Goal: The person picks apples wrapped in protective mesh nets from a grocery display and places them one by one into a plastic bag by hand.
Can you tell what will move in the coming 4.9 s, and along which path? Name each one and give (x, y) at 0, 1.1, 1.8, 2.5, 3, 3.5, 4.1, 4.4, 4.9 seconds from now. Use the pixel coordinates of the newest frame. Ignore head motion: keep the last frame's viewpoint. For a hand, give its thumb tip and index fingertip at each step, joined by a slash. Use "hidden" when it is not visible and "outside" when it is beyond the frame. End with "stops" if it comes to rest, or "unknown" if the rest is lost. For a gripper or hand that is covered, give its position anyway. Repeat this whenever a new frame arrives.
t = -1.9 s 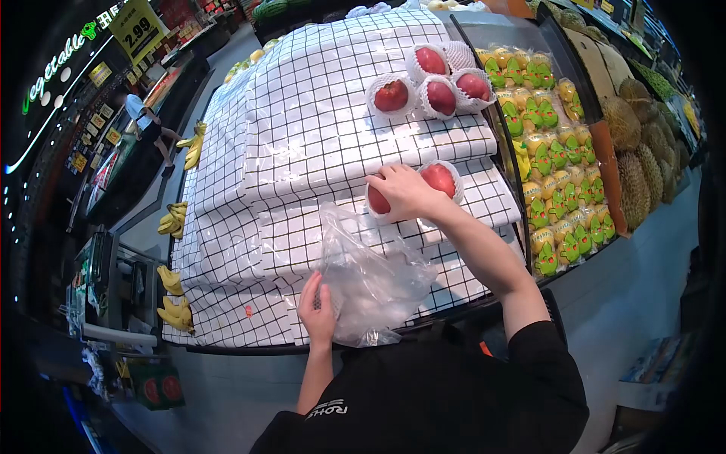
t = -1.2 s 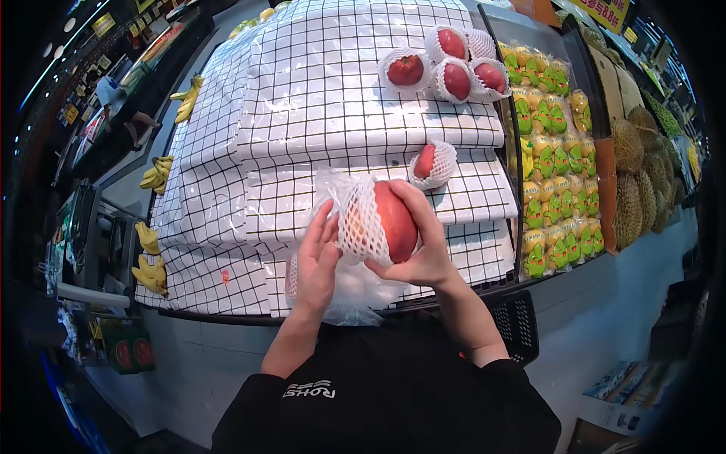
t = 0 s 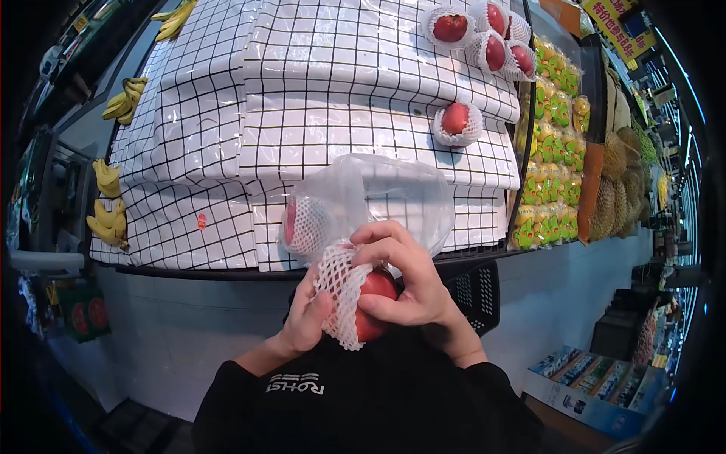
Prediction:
clear plastic bag: (374, 207) (374, 207) (374, 207) (374, 207) (374, 207) (374, 207) (374, 207) (358, 186) (375, 199)
red apple in white mesh net: (356, 295) (294, 303) (343, 303) (386, 279) (474, 225) (476, 209) (498, 167) (456, 169) (381, 204)
left hand: (324, 295)/(347, 247) (269, 283)/(308, 267) (307, 277)/(337, 258) (338, 276)/(341, 231) (449, 275)/(384, 189) (468, 262)/(474, 216) (445, 211)/(446, 183) (430, 252)/(439, 220) (450, 262)/(467, 249)
right hand: (361, 301)/(357, 261) (317, 289)/(319, 278) (342, 344)/(339, 250) (391, 328)/(397, 257) (464, 278)/(469, 182) (518, 201)/(443, 171) (529, 191)/(482, 143) (469, 177)/(433, 139) (389, 223)/(382, 202)

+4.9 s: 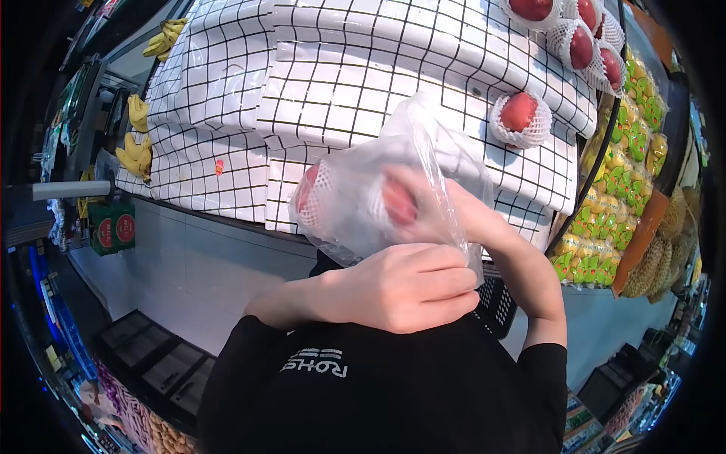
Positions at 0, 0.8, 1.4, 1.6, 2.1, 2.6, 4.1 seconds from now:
clear plastic bag: (391, 187) (390, 188) (389, 189) (389, 178) (398, 186) (404, 188) (372, 202)
red apple in white mesh net: (394, 199) (359, 209) (355, 232) (347, 222) (354, 208) stops
red apple in white mesh net: (520, 118) (520, 118) (520, 118) (520, 118) (523, 121) (513, 120) (477, 210)
left hand: (447, 300)/(470, 297) (414, 268)/(440, 268) (415, 235)/(426, 236) (411, 224)/(421, 219) (430, 214)/(435, 193) (444, 202)/(447, 186) (526, 288)/(479, 156)
right hand: (398, 222)/(398, 194) (363, 215)/(365, 188) (362, 215)/(347, 194) (367, 211)/(351, 189) (544, 131)/(576, 114) (518, 142)/(562, 111) (483, 270)/(574, 203)

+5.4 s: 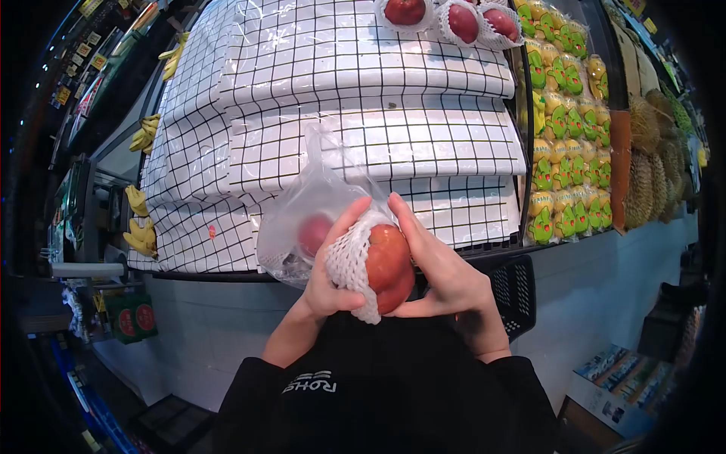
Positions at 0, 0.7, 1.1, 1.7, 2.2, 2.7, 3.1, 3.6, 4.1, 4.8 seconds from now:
clear plastic bag: (309, 210) (309, 210) (309, 210) (328, 237) (303, 229) (296, 233) (297, 237) (285, 235) (270, 221) (302, 222)
red apple in white mesh net: (372, 267) (365, 315) (363, 306) (423, 171) (344, 223) (355, 221) (358, 204) hidden hidden hidden
left hand: (371, 311)/(359, 199) (365, 311)/(382, 257) (367, 299)/(372, 249) (342, 220)/(360, 183) (301, 229)/(309, 223) (315, 230)/(320, 218) (353, 233)/(352, 220) (325, 239)/(317, 225) (265, 220)/(260, 206) (246, 220)/(239, 200)
right hand: (392, 305)/(392, 210) (363, 356)/(374, 277) (367, 340)/(375, 274) (453, 180)/(434, 147) (325, 211)/(312, 208) (347, 222)/(335, 189) (359, 223)/(346, 202) (307, 230)/(296, 223) (285, 253)/(286, 239) (276, 240)/(288, 228)

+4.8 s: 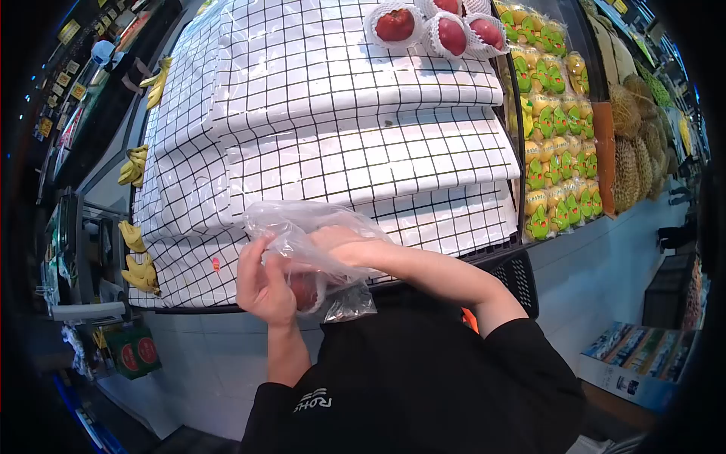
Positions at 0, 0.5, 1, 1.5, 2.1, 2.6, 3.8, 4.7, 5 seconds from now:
clear plastic bag: (318, 250) (325, 250) (323, 249) (330, 244) (325, 221) (336, 209) (315, 210) stops
red apple in white mesh net: (395, 25) (395, 25) (395, 25) (395, 25) (395, 25) (395, 25) (386, 25) (424, 103) (411, 179)
red apple in white mesh net: (302, 288) (294, 280) (288, 266) (288, 265) (299, 271) stops
left hand: (268, 256)/(259, 236) (265, 302)/(260, 278) (306, 285)/(263, 286) (301, 288)/(272, 268) (360, 261)/(362, 256) (379, 259)/(378, 251) (357, 49)/(353, 54) (413, 86)/(389, 72) (420, 161)/(401, 129)
right hand: (293, 270)/(301, 256) (292, 255)/(303, 246) (282, 252)/(280, 243) (390, 284)/(375, 271) (371, 184)/(390, 185) (400, 141)/(396, 146) (372, 30)/outside (460, 76)/(412, 73) (442, 138)/(399, 144)

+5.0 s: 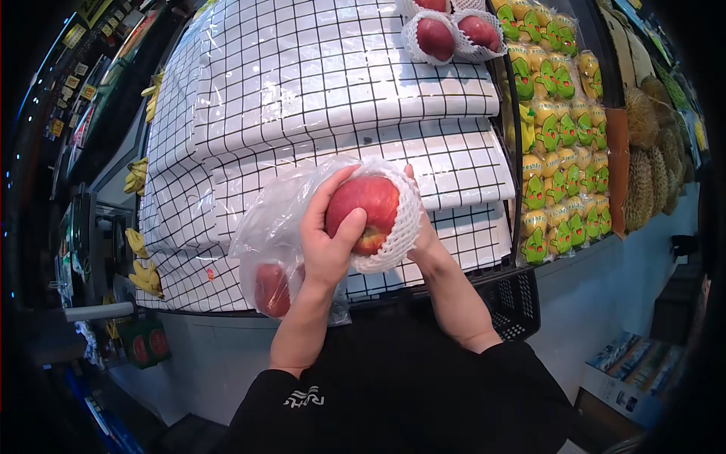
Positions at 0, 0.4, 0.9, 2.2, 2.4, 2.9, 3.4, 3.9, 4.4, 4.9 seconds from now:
clear plastic bag: (281, 238) (281, 238) (281, 238) (281, 238) (305, 250) (291, 292) (305, 279) (306, 254) (314, 258) (313, 258)
red apple in white mesh net: (372, 215) (369, 233) (380, 227) (396, 214) (355, 157) (307, 252) (316, 274) (329, 268) (334, 251) (336, 253)
left hand: (364, 210)/(350, 169) (339, 214)/(346, 197) (364, 223)/(355, 198) (268, 264)/(247, 218) (276, 260)/(278, 236) (248, 278)/(239, 274) (271, 301)/(262, 294) (279, 301)/(272, 295) (300, 300)/(298, 293) (311, 300)/(307, 291)
right hand: (409, 168)/(360, 177) (392, 248)/(393, 189) (404, 229)/(384, 201) (420, 221)/(401, 189) (377, 159)/(362, 119) (302, 246)/(290, 238) (284, 285)/(278, 250) (325, 262)/(329, 251) (332, 262)/(330, 245) (327, 270)/(328, 245)

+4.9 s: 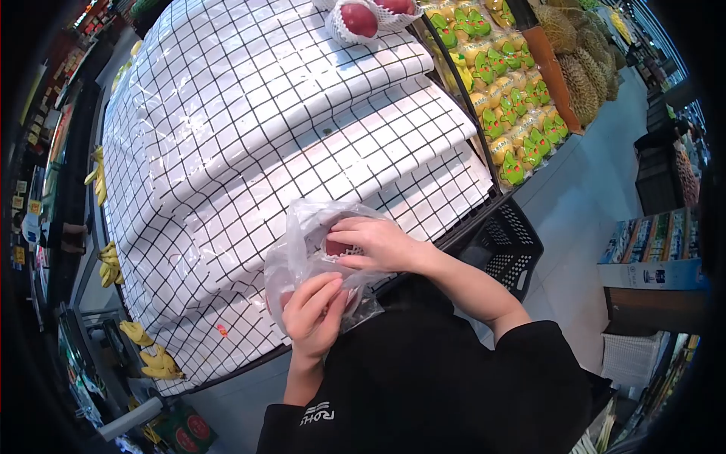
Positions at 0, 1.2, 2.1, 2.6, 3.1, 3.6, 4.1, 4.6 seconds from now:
red apple in white mesh net: (356, 20) (356, 20) (364, 58) (341, 76) (336, 108) (344, 130) (350, 164) (381, 199)
red apple in white mesh net: hidden outside (355, 18) (345, 25) (319, 40) (334, 51) (376, 111) (378, 115)
left hand: (346, 291)/(341, 281) (339, 17)/(332, 18) (383, 41)/(338, 41) (312, 61)/(316, 68) (302, 97)/(316, 96) (298, 124)/(321, 112) (286, 171)/(320, 135) (311, 195)/(358, 162)
right hand: (344, 261)/(334, 237) (387, 27)/(372, 30) (381, 23)/(374, 33) (343, 32)/(362, 17) (319, 65)/(335, 14) (333, 77)/(337, 33) (384, 137)/(368, 90) (449, 197)/(406, 109)

